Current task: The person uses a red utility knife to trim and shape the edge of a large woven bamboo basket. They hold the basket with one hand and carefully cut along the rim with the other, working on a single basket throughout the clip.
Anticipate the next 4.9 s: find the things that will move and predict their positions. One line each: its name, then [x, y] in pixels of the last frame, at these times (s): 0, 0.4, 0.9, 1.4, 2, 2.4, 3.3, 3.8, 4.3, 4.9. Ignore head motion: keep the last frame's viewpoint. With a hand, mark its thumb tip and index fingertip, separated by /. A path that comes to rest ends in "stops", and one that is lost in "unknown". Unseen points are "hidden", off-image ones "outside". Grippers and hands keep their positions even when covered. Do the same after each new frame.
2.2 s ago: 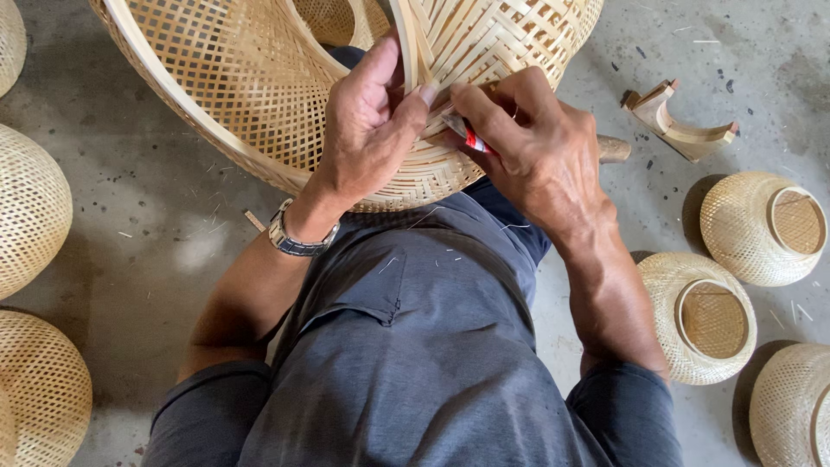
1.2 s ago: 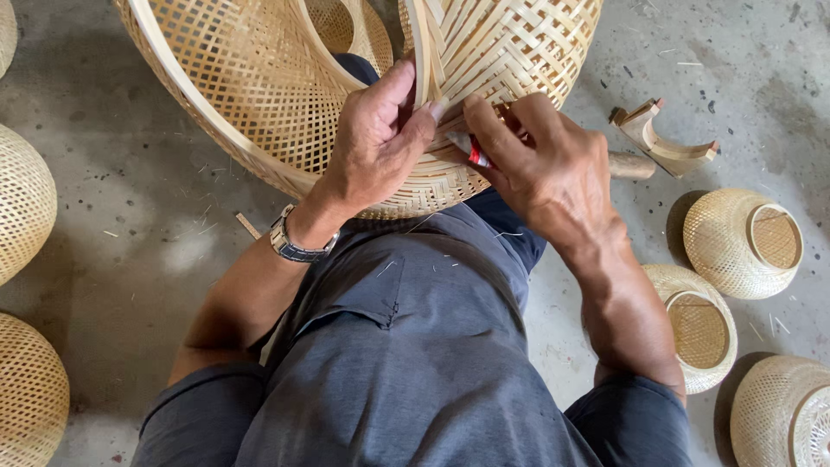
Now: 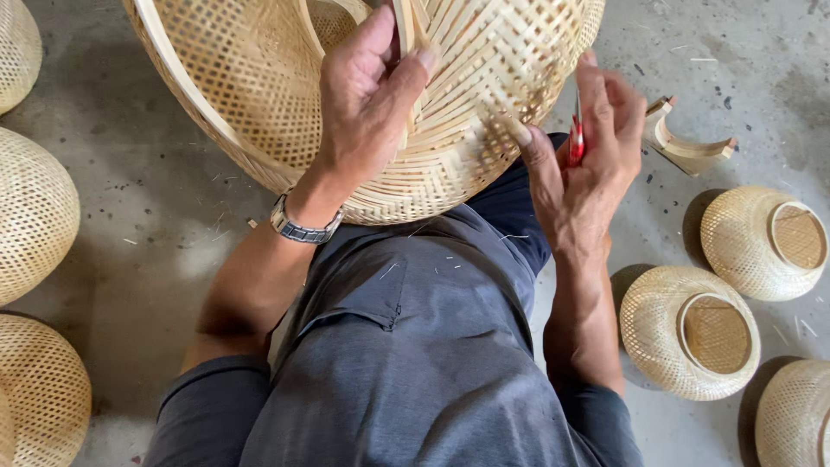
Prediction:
large woven bamboo basket: [361, 75] [347, 70] [342, 71] [317, 77] [336, 87] [337, 90] [355, 91] [345, 95] [338, 97] [336, 98]
knife with red-wrapped blade: [576, 143] [570, 117] [577, 104] [578, 93] [494, 163] [487, 164] [576, 172] [533, 149] [531, 143] [504, 168]
left hand: [424, 55]/[441, 29] [399, 53]/[437, 14] [419, 118]/[451, 74] [443, 116]/[442, 48] [436, 126]/[440, 75] [435, 124]/[442, 73] [469, 118]/[481, 80] [474, 136]/[483, 106] [478, 145]/[482, 100] [472, 145]/[478, 97]
right hand: [507, 130]/[574, 70] [511, 109]/[577, 42] [519, 93]/[580, 32] [532, 73]/[583, 25] [475, 147]/[468, 111] [475, 146]/[469, 122] [590, 171]/[578, 140] [518, 170]/[557, 117] [521, 179]/[550, 116] [499, 194]/[523, 144]

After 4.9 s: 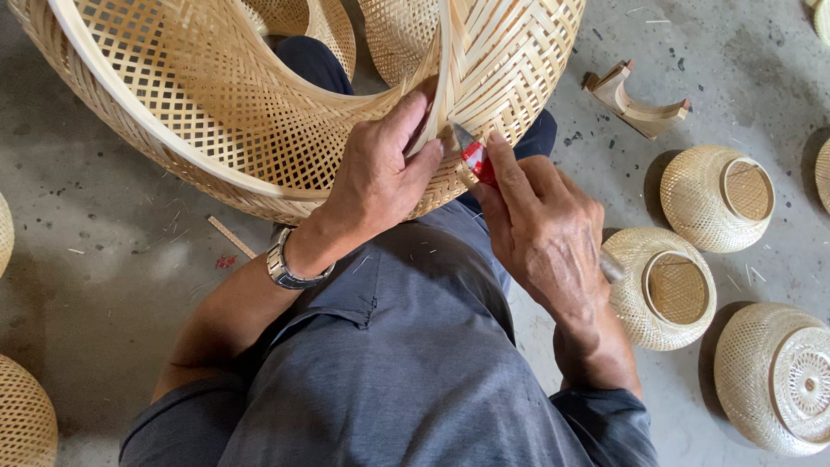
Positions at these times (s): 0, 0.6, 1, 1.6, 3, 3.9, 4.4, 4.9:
large woven bamboo basket: [296, 93] [288, 94] [291, 94] [279, 91] stops
knife with red-wrapped blade: [479, 162] [472, 173] [470, 172] [468, 161] [472, 164] [481, 156] [476, 148] [473, 146]
left hand: [444, 139]/[448, 89] [441, 147]/[439, 121] [444, 148]/[443, 119] [442, 143]/[440, 124] [427, 134]/[427, 132] [425, 131]/[422, 139] [427, 134]/[425, 136] [427, 133]/[431, 121]
right hand: [474, 189]/[496, 137] [474, 187]/[451, 184] [470, 186]/[449, 170] [480, 171]/[450, 156] [444, 177]/[470, 102] [465, 170]/[498, 125] [459, 168]/[494, 132] [456, 169]/[490, 135]

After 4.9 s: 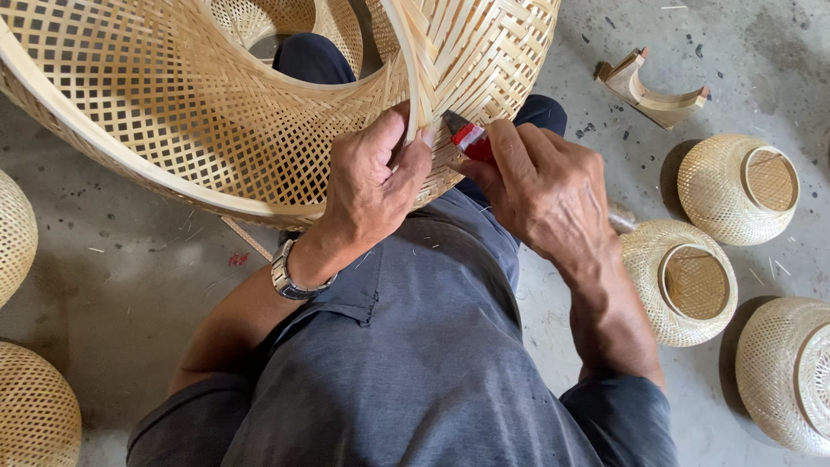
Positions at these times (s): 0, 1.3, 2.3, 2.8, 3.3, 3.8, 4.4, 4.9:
knife with red-wrapped blade: [473, 141] [464, 142] [461, 156] [468, 161] [467, 159] [471, 161] [459, 157] [464, 149]
left hand: [426, 129]/[430, 116] [423, 123]/[421, 128] [431, 134]/[429, 132] [435, 138]/[430, 127] [437, 133]/[430, 127] [439, 138]/[434, 131] [438, 128]/[423, 137] [435, 128]/[425, 132]
right hand: [456, 165]/[491, 130] [449, 173]/[461, 131] [475, 168]/[457, 176] [463, 172]/[466, 175] [466, 172]/[461, 172] [469, 172]/[465, 178] [454, 168]/[460, 148] [467, 167]/[459, 152]

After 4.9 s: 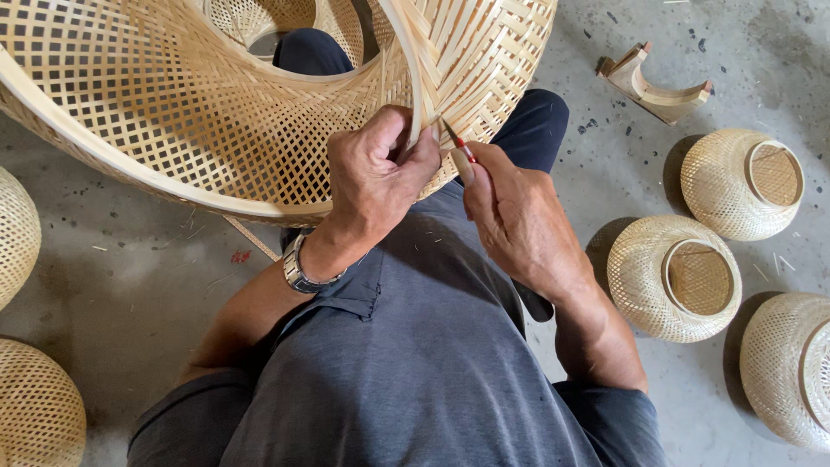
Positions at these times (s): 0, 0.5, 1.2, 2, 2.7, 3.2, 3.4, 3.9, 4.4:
knife with red-wrapped blade: [463, 148] [467, 145] [461, 139] [462, 139] [447, 133] [439, 154] [482, 160] [508, 149] [488, 159]
left hand: [434, 127]/[424, 131] [434, 127]/[423, 140] [432, 127]/[423, 134] [432, 122]/[417, 139] [421, 130]/[425, 111] [416, 125]/[415, 82] [415, 124]/[417, 93] [427, 77]/[417, 83] [420, 97]/[416, 71]
right hand: [466, 166]/[458, 150] [455, 170]/[486, 107] [458, 171]/[474, 103] [461, 170]/[472, 114] [448, 161]/[466, 105] [442, 182]/[463, 125] [459, 186]/[495, 123] [485, 158]/[510, 104] [463, 170]/[488, 107]

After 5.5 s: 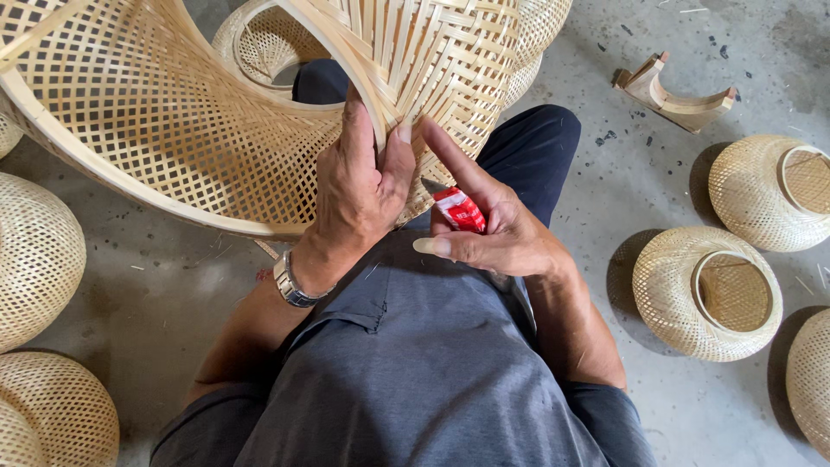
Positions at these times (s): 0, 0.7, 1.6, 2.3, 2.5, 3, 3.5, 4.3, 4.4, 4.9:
large woven bamboo basket: [257, 101] [257, 96] [254, 99] [242, 114] [240, 116] [240, 113] [262, 111] [316, 122] [319, 124] [328, 120]
knife with red-wrapped blade: [460, 211] [459, 211] [462, 187] [490, 167] [483, 169] [487, 161] [526, 150] [488, 150] [484, 150] [503, 144]
left hand: [403, 129]/[370, 74] [417, 131]/[379, 77] [406, 119]/[386, 80] [377, 102]/[370, 93] [364, 105]/[362, 86] [387, 142]/[369, 51] [412, 120]/[414, 81] [425, 134]/[426, 119] [429, 137]/[423, 131] [432, 149]/[446, 96]
right hand: [430, 250]/[433, 127] [428, 246]/[447, 110] [432, 232]/[444, 109] [453, 181]/[485, 103] [447, 181]/[482, 98] [455, 168]/[489, 93] [517, 159]/[531, 120] [488, 169]/[501, 133] [484, 167]/[495, 128] [502, 152]/[508, 122]

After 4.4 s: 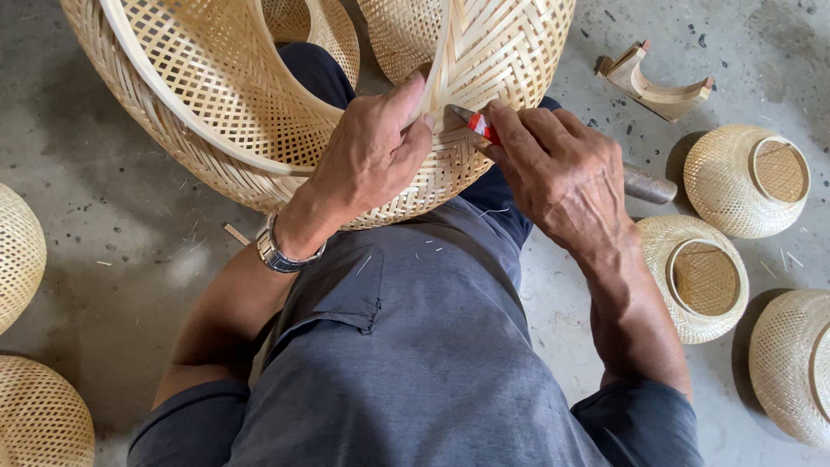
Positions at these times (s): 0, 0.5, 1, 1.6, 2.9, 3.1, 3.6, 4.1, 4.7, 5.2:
large woven bamboo basket: [316, 97] [326, 94] [346, 73] [411, 87] [397, 89] [368, 84] [293, 87] [263, 98] stops
knife with red-wrapped blade: [485, 128] [505, 122] [523, 140] [528, 164] [518, 170] [497, 176] [462, 171] [452, 154] [457, 159] [458, 145]
left hand: [429, 115]/[423, 109] [432, 127]/[448, 72] [454, 136]/[472, 79] [463, 144]/[500, 98] [463, 136]/[486, 90] [451, 131]/[465, 92] [403, 130]/[417, 77] [397, 129]/[397, 83] [401, 135]/[403, 94] [407, 137]/[400, 91]
right hand: [484, 146]/[497, 106] [504, 131]/[511, 100] [537, 166]/[548, 130] [532, 174]/[552, 158] [517, 189]/[543, 144] [494, 198]/[519, 149] [466, 195]/[475, 143] [446, 175]/[465, 132] [454, 177]/[460, 139] [450, 170]/[478, 121]

